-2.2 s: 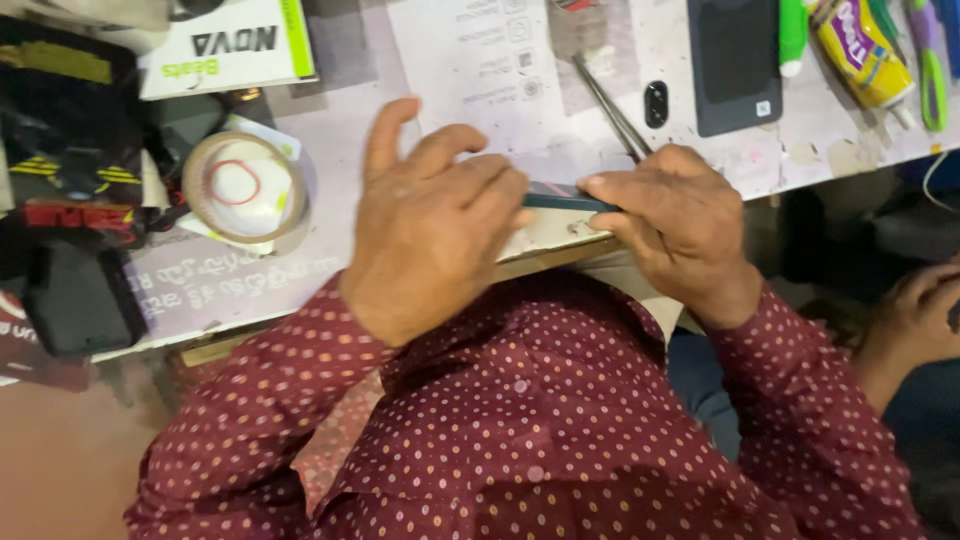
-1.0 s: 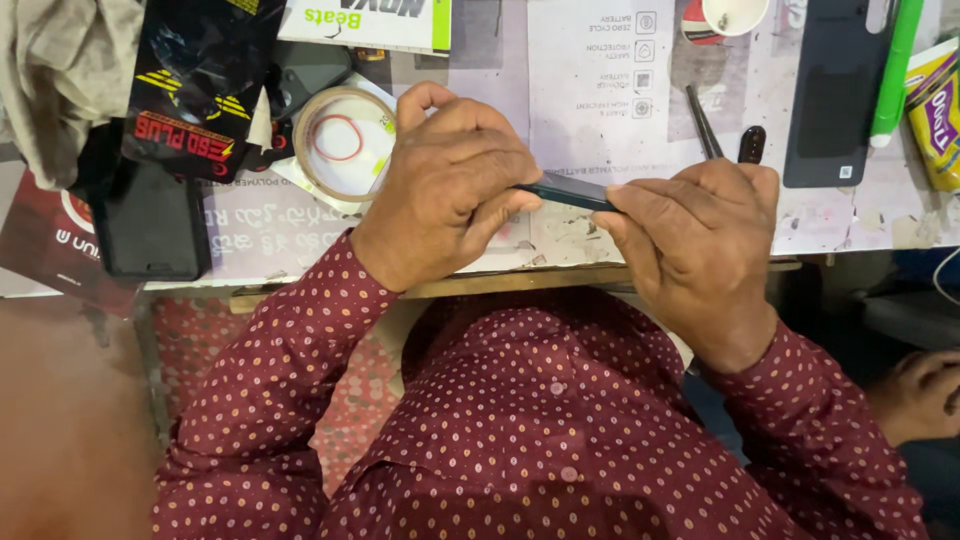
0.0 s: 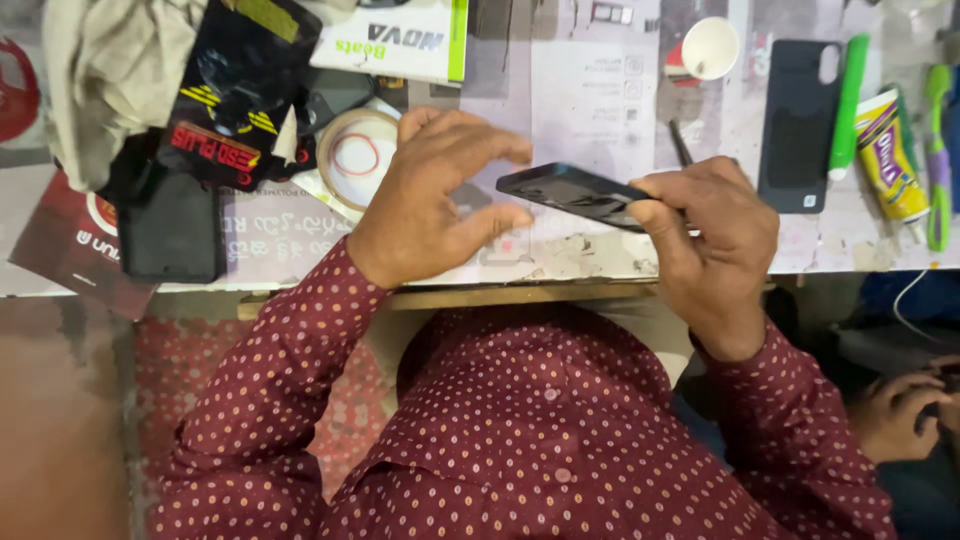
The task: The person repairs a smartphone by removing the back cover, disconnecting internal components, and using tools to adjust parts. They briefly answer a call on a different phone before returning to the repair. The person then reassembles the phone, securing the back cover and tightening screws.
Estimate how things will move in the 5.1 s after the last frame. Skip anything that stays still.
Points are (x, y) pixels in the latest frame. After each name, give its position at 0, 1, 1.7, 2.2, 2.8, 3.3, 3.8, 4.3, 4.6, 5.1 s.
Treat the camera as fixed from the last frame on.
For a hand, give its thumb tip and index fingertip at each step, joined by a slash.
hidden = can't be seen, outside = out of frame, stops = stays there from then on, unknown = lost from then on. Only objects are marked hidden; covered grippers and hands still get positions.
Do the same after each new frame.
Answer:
smartphone with exposed back: (588, 197) (621, 237) (633, 185) (627, 191) (620, 200) (580, 202) (562, 207) (546, 214) (529, 214) (519, 216)
left hand: (531, 223)/(524, 161) (596, 262)/(597, 221) (585, 206)/(594, 181) (604, 217)/(589, 201) (611, 205)/(586, 210) (563, 212)/(556, 193) (555, 221)/(543, 203) (538, 223)/(528, 214) (506, 225)/(495, 210) (507, 225)/(497, 213)
right hand: (633, 205)/(645, 192) (639, 254)/(661, 222) (675, 193)/(683, 166) (628, 201)/(647, 174) (618, 212)/(635, 192) (586, 226)/(602, 192) (575, 214)/(590, 197) (549, 221)/(559, 206) (551, 223)/(560, 205) (524, 225)/(538, 208)

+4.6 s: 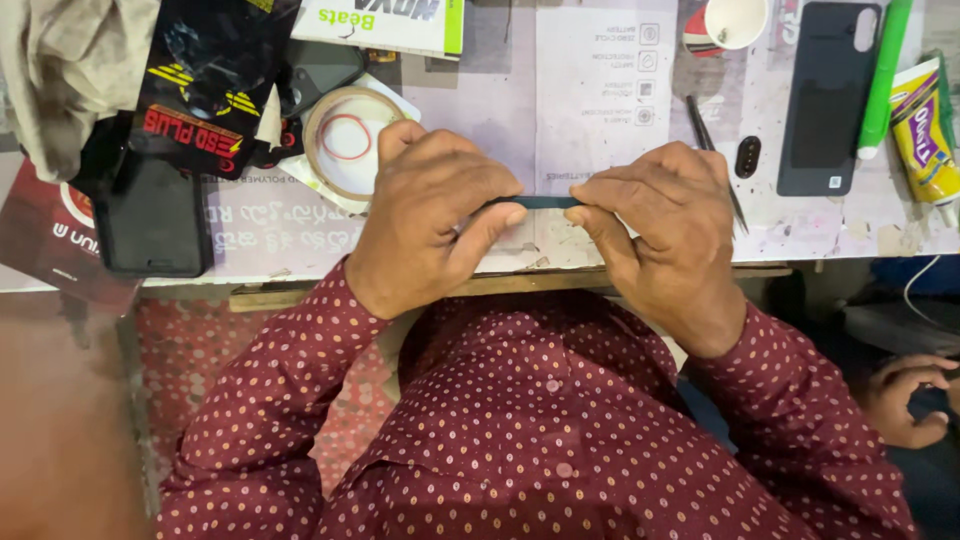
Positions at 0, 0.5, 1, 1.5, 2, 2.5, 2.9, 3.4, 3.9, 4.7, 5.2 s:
smartphone with exposed back: (546, 201) (536, 204) (522, 203) (519, 205) (525, 207) (536, 194) (587, 170) (598, 175) (643, 166) (679, 215) (664, 214)
left hand: (522, 213)/(510, 196) (523, 213)/(512, 200) (505, 215)/(497, 193) (504, 216)/(498, 197) (502, 219)/(501, 196) (507, 223)/(498, 171) (555, 157)/(549, 129) (569, 119)/(566, 121) (607, 178)/(600, 154) (667, 234)/(671, 199) (637, 239)/(643, 189)
right hand: (569, 211)/(580, 192) (541, 212)/(556, 195) (532, 214)/(544, 191) (523, 216)/(542, 196) (532, 217)/(544, 190) (582, 193)/(584, 177) (653, 153)/(632, 120) (652, 158)/(639, 98) (671, 187)/(681, 134) (678, 226)/(702, 196) (671, 235)/(691, 192)

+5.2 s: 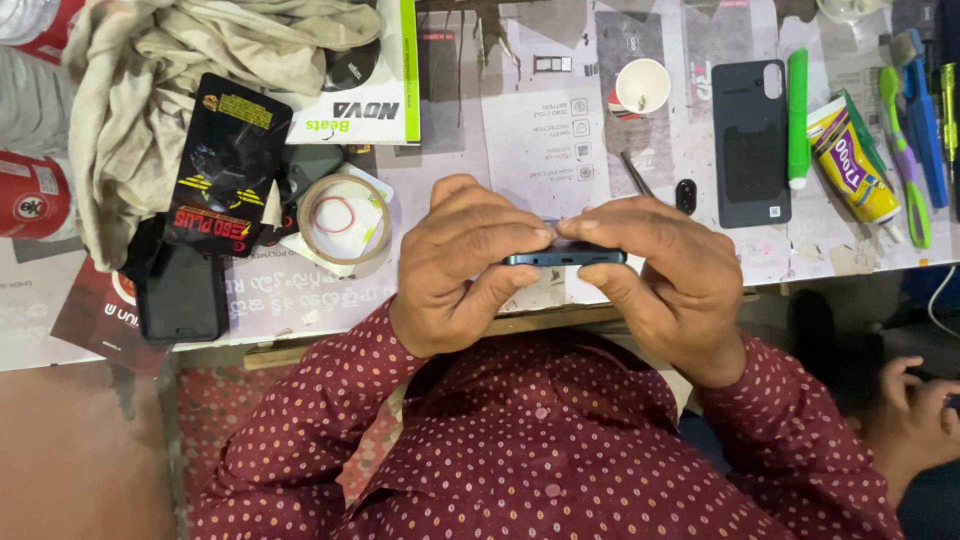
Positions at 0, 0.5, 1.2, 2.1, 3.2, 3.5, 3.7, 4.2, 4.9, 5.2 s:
smartphone with exposed back: (564, 255) (559, 253) (492, 247) (494, 263) (542, 248) (546, 246) (552, 249) (584, 242) (632, 243) (611, 238)
left hand: (543, 278)/(541, 238) (538, 269)/(535, 238) (464, 253)/(472, 233) (484, 267)/(480, 252) (537, 259)/(527, 239) (543, 256)/(533, 244) (544, 253)/(535, 241) (578, 249)/(571, 244) (611, 252)/(606, 233) (584, 241)/(576, 223)
right hand: (579, 272)/(584, 235) (570, 273)/(577, 230) (527, 256)/(515, 233) (507, 268)/(510, 246) (553, 254)/(551, 235) (555, 255)/(557, 240) (561, 261)/(562, 232) (587, 249)/(589, 231) (624, 253)/(631, 229) (602, 257)/(619, 214)

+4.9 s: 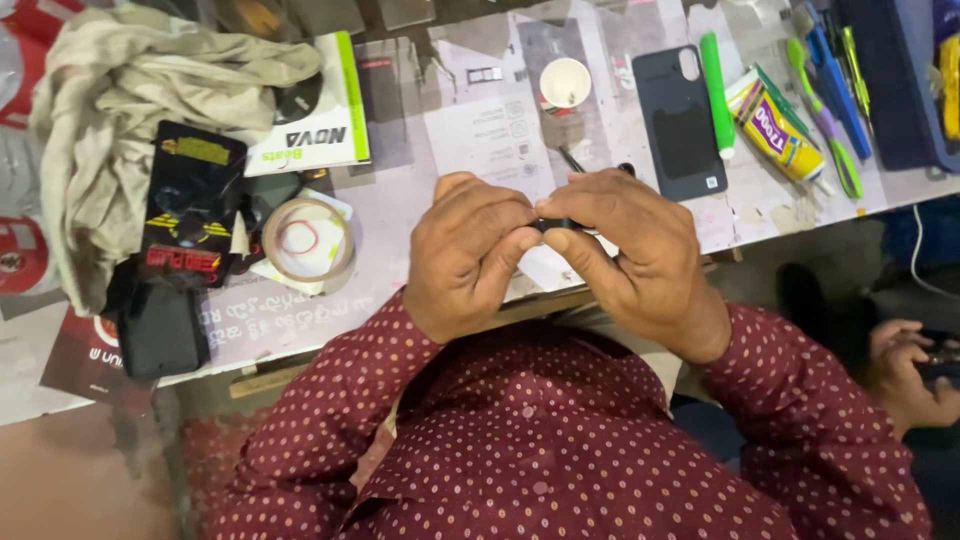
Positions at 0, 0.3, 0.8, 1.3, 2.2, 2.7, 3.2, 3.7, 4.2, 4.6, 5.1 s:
smartphone with exposed back: (555, 225) (532, 222) (471, 247) (462, 248) (433, 240) (445, 248) (451, 250) (476, 250) (495, 242) (512, 237) (530, 232)
left hand: (539, 236)/(532, 219) (511, 228)/(502, 212) (474, 250)/(471, 226) (424, 259)/(434, 231) (419, 261)/(420, 231) (437, 256)/(433, 245) (447, 264)/(438, 247) (465, 272)/(452, 248) (486, 253)/(477, 239) stops
right hand: (549, 236)/(550, 211) (524, 240)/(531, 198) (484, 252)/(488, 231) (484, 252)/(487, 225) (463, 249)/(454, 227) (446, 254)/(449, 237) (459, 258)/(461, 243) (494, 256)/(494, 236) (506, 253)/(508, 227) (538, 243)/(537, 225) (579, 234)/(574, 216)

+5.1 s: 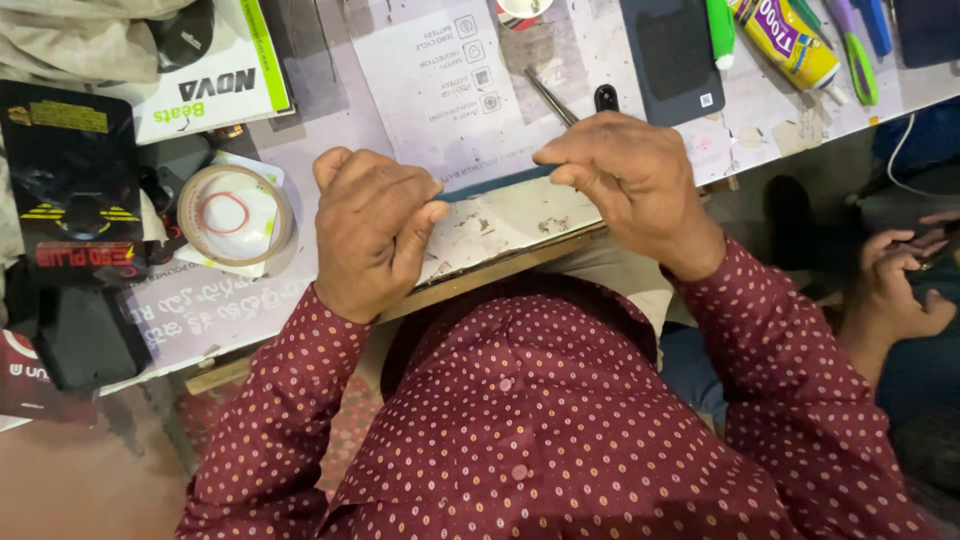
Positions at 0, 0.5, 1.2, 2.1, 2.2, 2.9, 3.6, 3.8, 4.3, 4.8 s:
smartphone with exposed back: (495, 181) (502, 163) (451, 109) (449, 159) (451, 158) (451, 162) (435, 159) (431, 155) (443, 157) (443, 156)
small black camera lens cover: (606, 99) (606, 99) (606, 99) (617, 108) (618, 109) (532, 120) (599, 84) stops
left hand: (445, 206)/(433, 193) (422, 174)/(431, 169) (464, 167)/(441, 102) (442, 190)/(441, 116) (444, 192)/(446, 109) (431, 181)/(438, 117) (417, 156)/(381, 57) (416, 157)/(365, 50) (438, 155)/(365, 33) (433, 156)/(362, 33)
right hand: (553, 177)/(546, 155) (591, 162)/(578, 146) (546, 197)/(523, 171) (614, 136)/(613, 87) (609, 139)/(619, 92) (541, 117)/(539, 88) (614, 84)/(609, 51) (618, 75)/(621, 48) (563, 44)/outside (537, 22)/outside

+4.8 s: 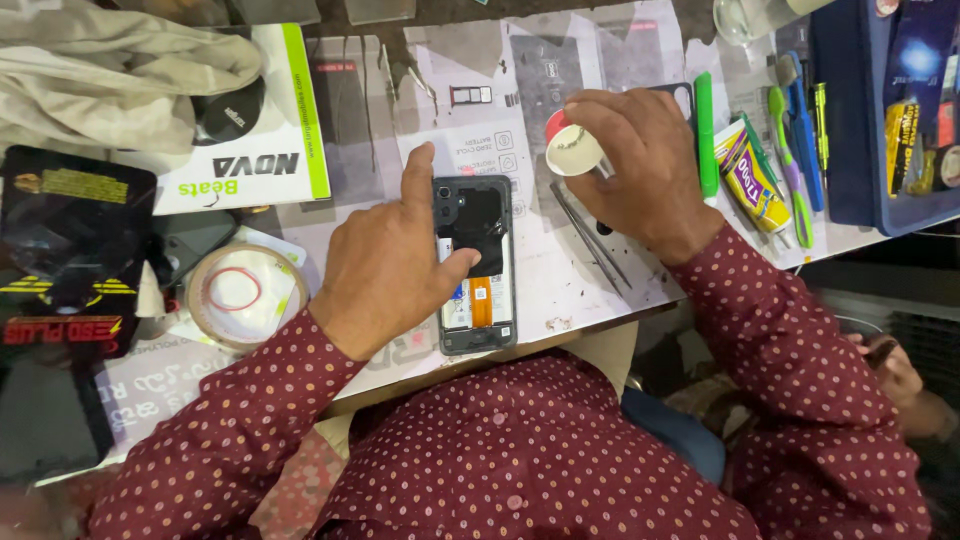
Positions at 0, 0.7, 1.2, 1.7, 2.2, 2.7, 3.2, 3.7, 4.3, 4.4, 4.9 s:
smartphone with exposed back: (475, 264) (475, 256) (461, 257) (452, 248) (453, 252) (472, 250) (484, 244) (477, 244) (477, 278) stops
yellow-green precision screwdriver: (821, 123) (821, 123) (821, 123) (821, 123) (821, 123) (830, 89) (837, 75) (846, 58) (649, 124) (636, 124) (634, 115)
left hand: (465, 261)/(413, 146) (467, 255)/(414, 135) (466, 254)/(416, 140) (457, 225)/(410, 131) (451, 220)/(407, 143) (475, 223)/(434, 140) (474, 224)/(432, 140) (461, 204)/(437, 139) (566, 184)/(579, 90) (570, 180)/(578, 93) (559, 176)/(570, 90)
right hand: (571, 160)/(574, 115) (554, 167)/(571, 108) (799, 174)/(814, 155) (883, 191)/(896, 177) (918, 168)/(929, 156) (848, 115)/(844, 118) (810, 100)/(824, 101) (846, 97)/(856, 89) (638, 128)/(701, 75) (633, 133)/(686, 86) (632, 118)/(685, 67)

